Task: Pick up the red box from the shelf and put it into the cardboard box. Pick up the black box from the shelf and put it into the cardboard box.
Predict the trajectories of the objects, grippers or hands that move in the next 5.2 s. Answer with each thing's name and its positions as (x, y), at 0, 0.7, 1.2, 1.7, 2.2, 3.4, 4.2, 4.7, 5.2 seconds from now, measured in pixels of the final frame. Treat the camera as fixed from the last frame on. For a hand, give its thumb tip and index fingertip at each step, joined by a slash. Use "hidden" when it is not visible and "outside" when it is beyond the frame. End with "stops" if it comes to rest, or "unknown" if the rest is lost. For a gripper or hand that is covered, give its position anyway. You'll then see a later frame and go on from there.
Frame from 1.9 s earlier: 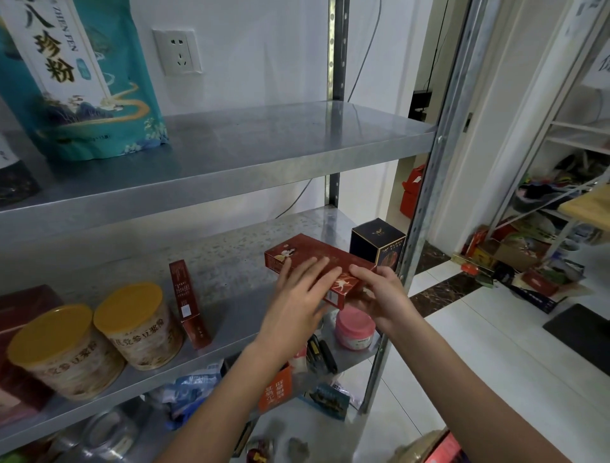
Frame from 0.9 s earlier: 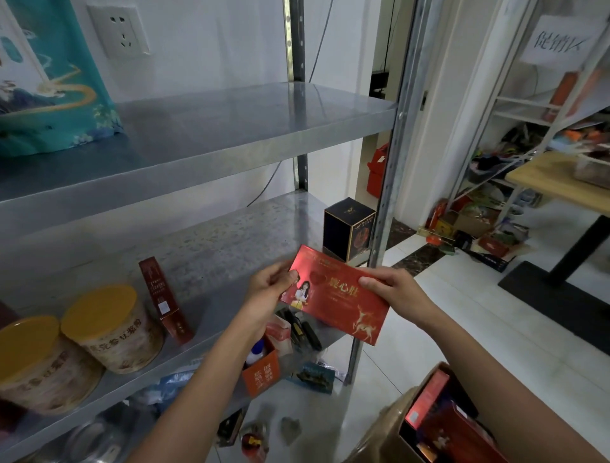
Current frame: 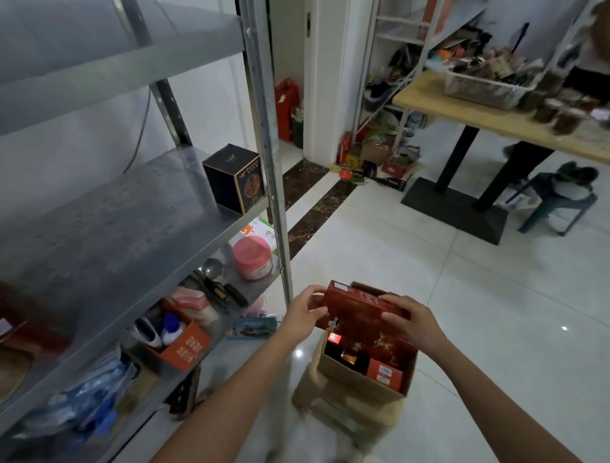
flat red box with cartoon figure and gold deer: (364, 325) (380, 347) (377, 353) (376, 355) (377, 366) hidden hidden hidden hidden
black box with gold trim: (234, 179) (234, 179) (234, 179) (234, 179) (234, 179) (234, 179) (214, 195) (202, 228) (207, 227)
left hand: (320, 312)/(328, 295) (345, 340)/(353, 330) (341, 339)/(345, 331) (344, 339)/(337, 325) (281, 291)/(249, 266) (159, 262)/(113, 252) (192, 243)/(136, 223) (214, 231)/(168, 199) (192, 234)/(183, 205)
right hand: (382, 313)/(378, 299) (396, 342)/(397, 330) (391, 344)/(401, 340) (382, 365)/(395, 345) (341, 299)/(344, 292) (230, 191)/(245, 154) (210, 204)/(221, 179) (201, 227)/(210, 192) (223, 235)/(216, 193)

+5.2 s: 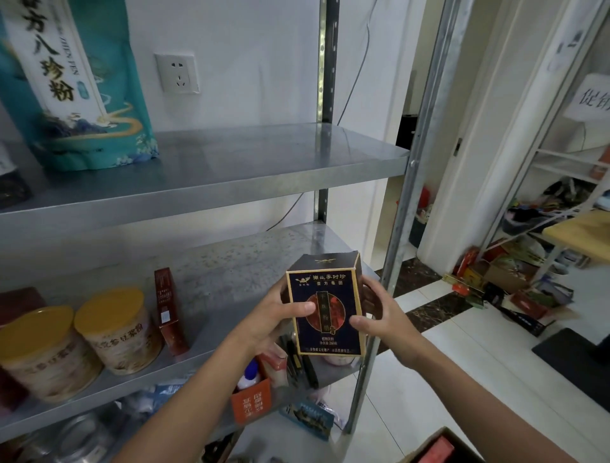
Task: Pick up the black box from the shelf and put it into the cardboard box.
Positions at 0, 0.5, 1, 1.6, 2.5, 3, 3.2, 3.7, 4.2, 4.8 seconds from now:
black box with gold trim: (326, 305) (343, 297) (364, 291) (372, 273) (404, 272) (386, 274) (382, 291) (369, 295) (362, 283) (362, 281)
left hand: (318, 310)/(314, 280) (353, 297)/(312, 244) (361, 274)/(343, 247) (395, 316)/(341, 239) (391, 309)/(354, 236) (407, 313)/(353, 253) (394, 321)/(348, 264) (387, 323)/(344, 266) (380, 305)/(338, 248) (367, 310)/(341, 250)
right hand: (345, 324)/(344, 280) (339, 328)/(368, 279) (361, 311)/(389, 273) (355, 325)/(398, 266) (382, 309)/(432, 241) (382, 315)/(421, 267) (406, 295)/(434, 238) (370, 293)/(380, 248) (380, 273)/(385, 235) (382, 268)/(380, 259)

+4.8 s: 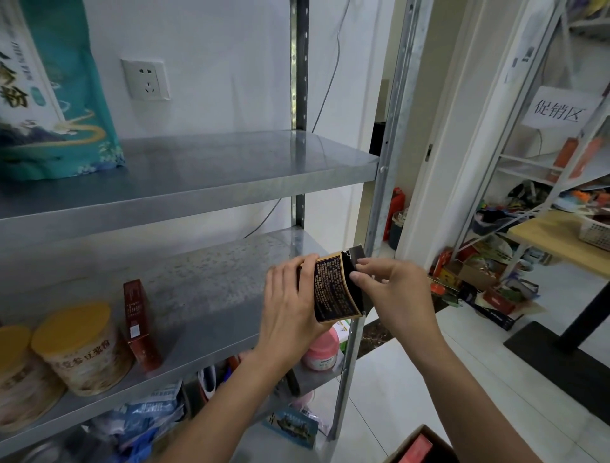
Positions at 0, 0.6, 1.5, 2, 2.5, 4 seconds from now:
black box with gold trim: (335, 285) (332, 283) (323, 282) (321, 285) (324, 283) (349, 322)
left hand: (341, 313)/(313, 255) (336, 309)/(303, 252) (332, 311)/(289, 254) (335, 307)/(287, 254) (349, 305)/(298, 249) (360, 347)/(328, 260)
right hand: (353, 271)/(351, 262) (338, 277)/(347, 254) (391, 228)/(393, 199) (354, 263)/(367, 225) (352, 261)/(347, 229) (358, 287)/(341, 246)

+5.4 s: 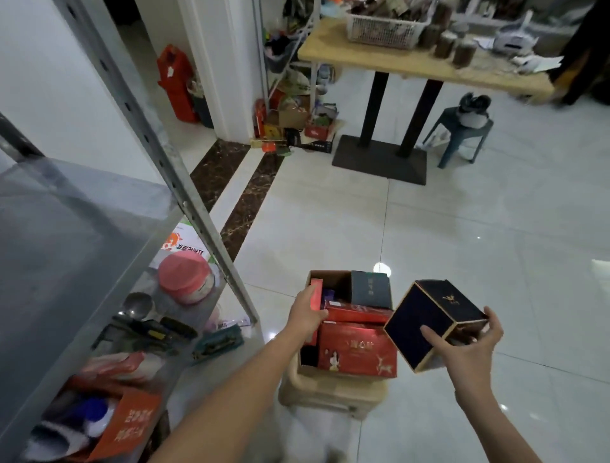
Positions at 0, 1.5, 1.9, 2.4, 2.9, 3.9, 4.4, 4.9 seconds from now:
flat red box with cartoon figure and gold deer: (357, 349) (357, 349) (357, 349) (357, 349) (357, 349) (339, 334) (326, 329) (334, 303)
flat red box with gold print: (357, 312) (332, 301) (334, 297) (343, 286) (337, 281) stops
black box with gold trim: (435, 324) (415, 324) (384, 307) (398, 322) (405, 325) (402, 314) (387, 312) (377, 309)
left hand: (327, 313)/(320, 284) (325, 303)/(309, 308) (332, 303)/(314, 302) (345, 298)/(332, 284) (329, 336)/(301, 333) (351, 342)/(328, 333) (329, 329)/(306, 326) (341, 308)/(319, 304)
right hand: (419, 328)/(478, 303) (393, 341)/(447, 322) (356, 324)/(407, 306) (378, 329)/(429, 317) (387, 332)/(440, 322) (383, 320)/(435, 316) (365, 319)/(416, 316) (350, 322)/(404, 318)

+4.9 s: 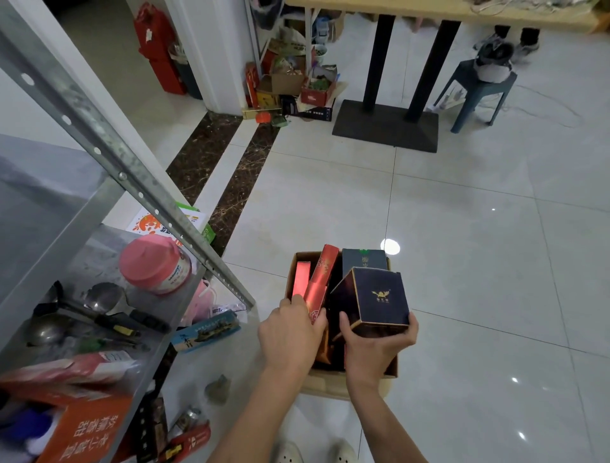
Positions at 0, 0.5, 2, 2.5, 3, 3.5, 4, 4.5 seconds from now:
flat red box with cartoon figure and gold deer: (315, 296) (308, 317) (314, 349) stops
black box with gold trim: (370, 303) (369, 311) (370, 344) stops
open cardboard box of packaged goods: (341, 313) (341, 313) (341, 313) (338, 313) (343, 321) (333, 424) outside outside
left hand: (325, 301)/(299, 296) (323, 318)/(297, 315) (299, 379)/(278, 310) (307, 378)/(295, 310) (306, 391)/(293, 320) outside/(262, 434) outside outside
right hand: (339, 316)/(406, 311) (327, 334)/(389, 313) (368, 404)/(388, 328) (372, 391)/(392, 314) (371, 404)/(387, 329) outside/(385, 458) outside outside

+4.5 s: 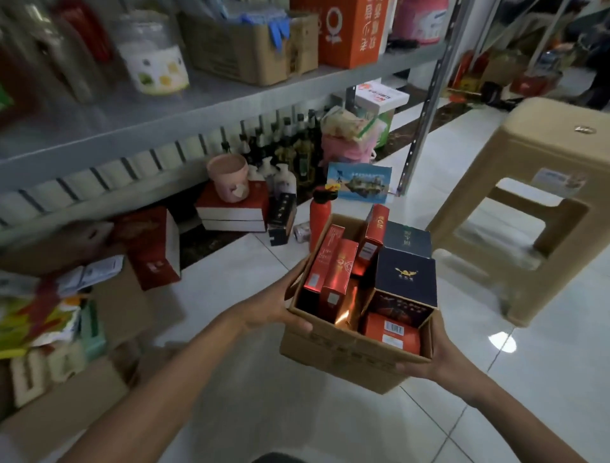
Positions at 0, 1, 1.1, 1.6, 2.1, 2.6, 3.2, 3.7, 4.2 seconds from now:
open cardboard box of packaged goods: (362, 302) (324, 330) (324, 331) (317, 339) (264, 336) (236, 303) (224, 279) (216, 264) (215, 263)
left hand: (317, 328)/(321, 257) (286, 375)/(278, 314) (282, 370)/(276, 318) (280, 381)/(267, 329) (230, 392)/(219, 350) (206, 341)/(198, 327) (197, 311)/(183, 304) (188, 289)/(170, 279) (188, 300)/(171, 279)
right hand: (395, 374)/(409, 297) (356, 393)/(370, 325) (352, 387)/(371, 327) (356, 383)/(357, 339) (303, 377)/(301, 328) (278, 318)/(280, 286) (258, 281)/(261, 268) (256, 268)/(254, 236) (252, 267)/(255, 247)

